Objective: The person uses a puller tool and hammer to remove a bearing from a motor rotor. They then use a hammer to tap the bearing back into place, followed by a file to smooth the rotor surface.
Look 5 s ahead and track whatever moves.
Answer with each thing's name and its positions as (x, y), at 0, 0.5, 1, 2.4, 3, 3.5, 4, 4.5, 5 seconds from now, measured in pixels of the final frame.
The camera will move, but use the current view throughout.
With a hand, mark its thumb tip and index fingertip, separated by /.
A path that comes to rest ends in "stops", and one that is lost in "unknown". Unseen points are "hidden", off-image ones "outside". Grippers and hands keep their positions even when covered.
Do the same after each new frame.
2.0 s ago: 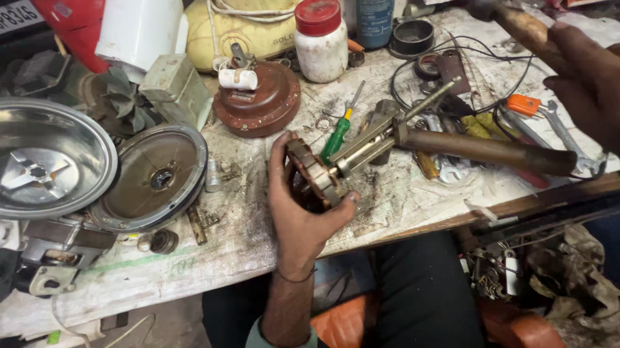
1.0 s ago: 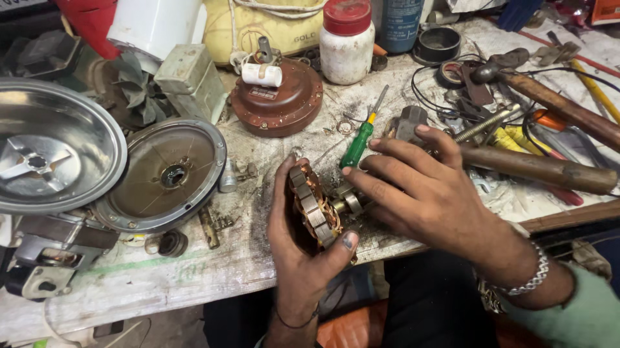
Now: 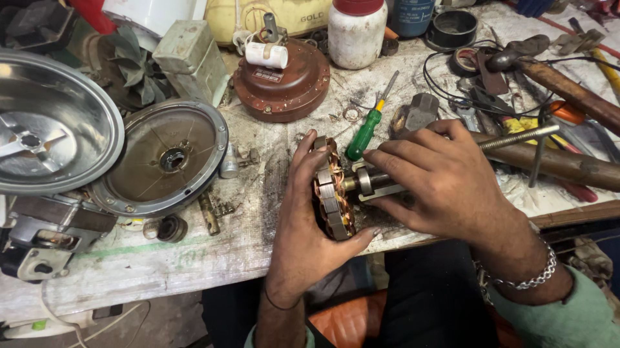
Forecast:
motor rotor with copper windings: (332, 189) (335, 195) (330, 196) (324, 199) (321, 198) (327, 206) (329, 212) (357, 188) (351, 189)
metal bearing puller with threaded screw: (436, 162) (441, 164) (433, 156) (431, 157) (426, 157) (420, 142) (400, 136) (409, 124) (405, 122)
left hand: (374, 232)/(326, 145) (378, 233)/(323, 159) (373, 244)/(311, 158) (357, 245)/(310, 168) (356, 253)/(301, 164) (356, 260)/(313, 173) (365, 252)/(316, 170) (388, 232)/(363, 159) (383, 223)/(353, 152)
right hand: (381, 203)/(374, 156) (394, 207)/(388, 153) (422, 188)/(408, 132) (535, 87)/(534, 94) (538, 96)/(544, 110) (502, 93)/(495, 67) (474, 92)/(462, 83) (475, 89)/(473, 61) (473, 74)/(471, 60)

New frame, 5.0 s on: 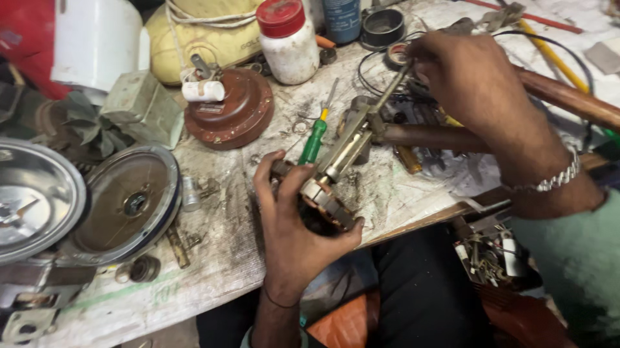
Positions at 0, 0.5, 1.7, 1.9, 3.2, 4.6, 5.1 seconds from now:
motor rotor with copper windings: (317, 198) (317, 198) (336, 174) (338, 173) (345, 173) (346, 172) (323, 189)
metal bearing puller with threaded screw: (366, 122) (364, 113) (370, 100) (373, 100) (371, 103) stops
ball-peen hammer with wooden handle: (542, 89) (542, 89) (501, 56) (522, 21) (472, 44) (475, 32) (518, 45)
left hand: (357, 224)/(308, 164) (359, 221)/(306, 167) (378, 202)/(333, 139) (379, 202)/(317, 130) (377, 193)/(329, 136) (375, 192)/(327, 136) (362, 210)/(296, 149)
right hand: (417, 65)/(413, 52) (432, 10)/(426, 9) (504, 72)/(525, 65) (528, 29)/(530, 37) (474, 91)/(466, 49) (490, 73)/(486, 22) (537, 87)/(539, 41)

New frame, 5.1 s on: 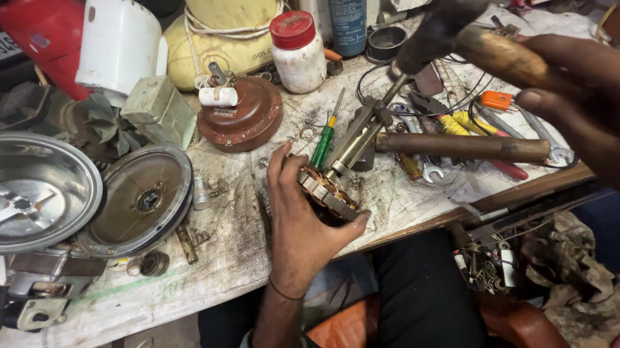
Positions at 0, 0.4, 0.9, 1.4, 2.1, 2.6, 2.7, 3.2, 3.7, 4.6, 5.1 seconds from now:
motor rotor with copper windings: (326, 193) (322, 189) (322, 176) (329, 175) (316, 167) (312, 161) (309, 159) (318, 165) (324, 163) stops
metal bearing puller with threaded screw: (374, 116) (370, 111) (390, 131) (385, 127) (372, 117) (360, 112) (359, 108) (362, 122) (367, 110) stops
ball-peen hammer with wooden handle: (513, 63) (528, 83) (548, 54) (541, 64) (490, 85) (454, 85) (458, 80) (415, 94) (433, 47) (440, 28) (416, 70)
left hand: (364, 214)/(302, 154) (353, 208)/(293, 148) (349, 184)/(299, 138) (354, 208)/(310, 123) (352, 181)/(288, 130) (354, 182)/(277, 116) (350, 177)/(283, 119) (357, 191)/(289, 128) (360, 187)/(290, 128) stops
right hand: (531, 103)/(533, 60) (475, 103)/(476, 61) (474, 80)/(476, 42) (474, 72)/(476, 38) (505, 113)/(505, 80) (473, 111)/(471, 79) (477, 107)/(474, 76) (445, 118)/(434, 71) (458, 79)/(449, 45) (448, 75)/(430, 26) (445, 106)/(425, 65)

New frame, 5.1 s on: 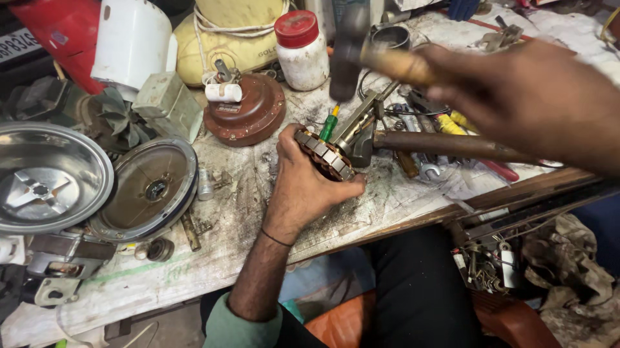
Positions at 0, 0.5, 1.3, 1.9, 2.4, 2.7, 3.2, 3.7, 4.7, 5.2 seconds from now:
motor rotor with copper windings: (325, 156) (325, 154) (323, 156) (323, 154) (320, 151) (301, 170) (291, 184) (302, 205) (306, 201) (312, 198)
metal bearing puller with threaded screw: (368, 108) (370, 101) (361, 119) (364, 119) (369, 104) (358, 107) (333, 125) (296, 153) (306, 151) (314, 152)
ball-peen hammer with wooden handle: (417, 70) (402, 111) (390, 108) (401, 105) (454, 56) (548, 60) (498, 84) stops
left hand: (361, 183)/(295, 124) (361, 183)/(294, 124) (360, 184)/(290, 125) (361, 183)/(292, 122) (357, 176)/(294, 121) (328, 195)/(286, 135) (301, 220)/(266, 148) (292, 181)/(288, 159) (331, 212)/(281, 170) (329, 206)/(296, 179)
right hand: (445, 105)/(427, 64) (433, 132)/(419, 95) (410, 140)/(391, 92) (429, 130)/(414, 89) (469, 90)/(463, 52) (538, 75)/(551, 46) (436, 89)/(439, 36) (297, 86)/(280, 70) (332, 86)/(335, 66) (360, 86)/(361, 63)

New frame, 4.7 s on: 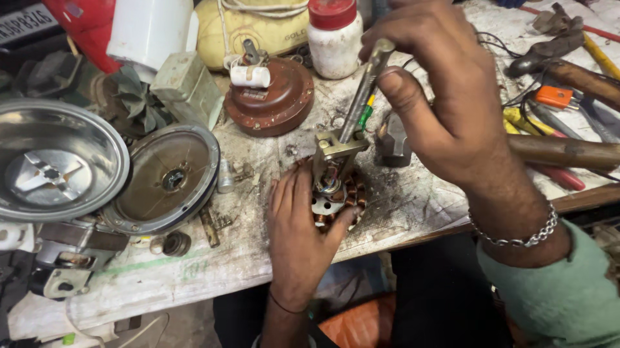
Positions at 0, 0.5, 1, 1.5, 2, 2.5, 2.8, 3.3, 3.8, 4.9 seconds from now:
motor rotor with copper windings: (327, 198) (333, 194) (335, 194) (322, 190) (323, 182) (325, 180) (326, 179) (327, 181) (326, 185) (331, 179)
metal bearing puller with threaded screw: (341, 145) (349, 146) (354, 139) (328, 117) (335, 97) (341, 93) (344, 93) (350, 96) (356, 132) (331, 148)
left hand: (353, 210)/(303, 164) (351, 204)/(317, 174) (352, 206)/(317, 173) (360, 219)/(288, 162) (356, 210)/(286, 161) (358, 208)/(289, 160) (359, 209)/(290, 161) (360, 210)/(293, 159) (359, 212)/(301, 160) (358, 205)/(313, 157)
right hand: (379, 73)/(382, 51) (414, 74)/(411, 48) (417, 58)/(415, 35) (358, 28)/(360, 17) outside/(385, 21) (389, 4)/(399, 17) outside/(401, 19) (401, 6)/(402, 11) (439, 50)/(416, 32) (368, 76)/(358, 63)

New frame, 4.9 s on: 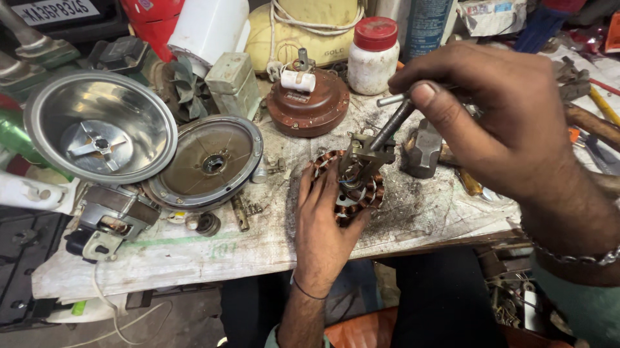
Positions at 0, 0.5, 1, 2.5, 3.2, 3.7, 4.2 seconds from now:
motor rotor with copper windings: (349, 187) (349, 186) (352, 186) (312, 177) stops
metal bearing puller with threaded screw: (370, 149) (383, 150) (409, 152) (406, 199) (409, 199) (408, 200) (407, 204)
left hand: (371, 215)/(335, 163) (375, 213)/(340, 162) (382, 213)/(344, 159) (325, 195)/(301, 172) (324, 196)/(305, 172) (323, 196)/(302, 170) (321, 196)/(309, 173)
right hand: (415, 90)/(406, 78) (419, 106)/(435, 97) (482, 110)/(491, 113) (495, 180)/(472, 178) (500, 180)/(474, 185) (501, 183)/(477, 191) (506, 191)/(480, 195)

